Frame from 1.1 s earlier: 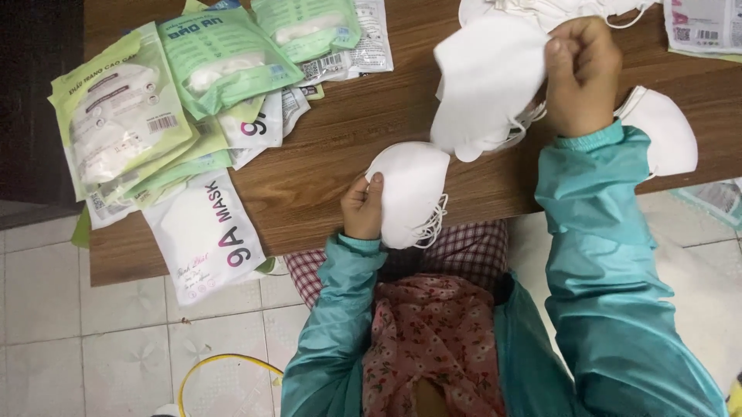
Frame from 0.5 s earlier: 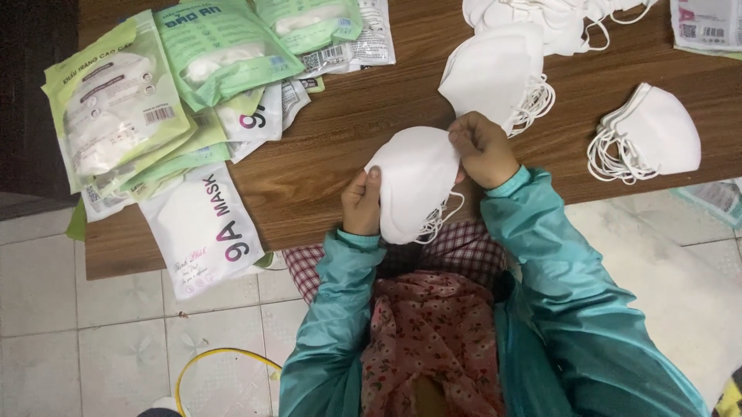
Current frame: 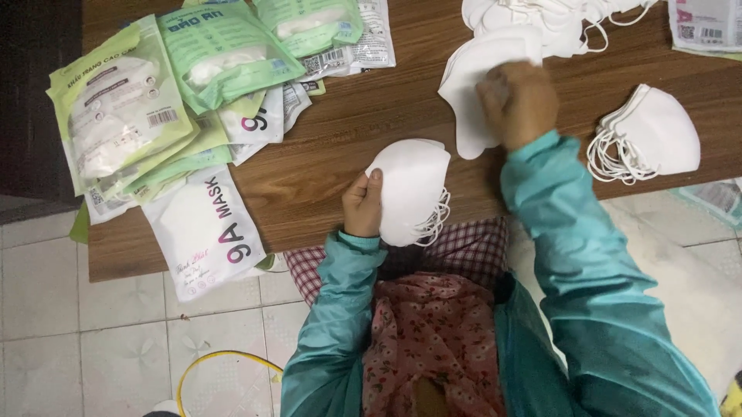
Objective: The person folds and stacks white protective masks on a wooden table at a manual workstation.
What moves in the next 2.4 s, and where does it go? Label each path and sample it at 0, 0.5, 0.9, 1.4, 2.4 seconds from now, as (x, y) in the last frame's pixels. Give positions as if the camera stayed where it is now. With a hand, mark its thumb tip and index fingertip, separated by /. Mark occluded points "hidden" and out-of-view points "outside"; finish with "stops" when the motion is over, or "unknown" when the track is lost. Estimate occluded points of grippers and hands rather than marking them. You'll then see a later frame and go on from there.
folded white mask: (481, 81) (485, 86) (487, 90) (413, 176) (408, 189)
right hand: (484, 92)/(492, 80) (494, 96)/(513, 60) (499, 81)/(507, 61) (428, 160)/(443, 149) (493, 88)/(520, 24)

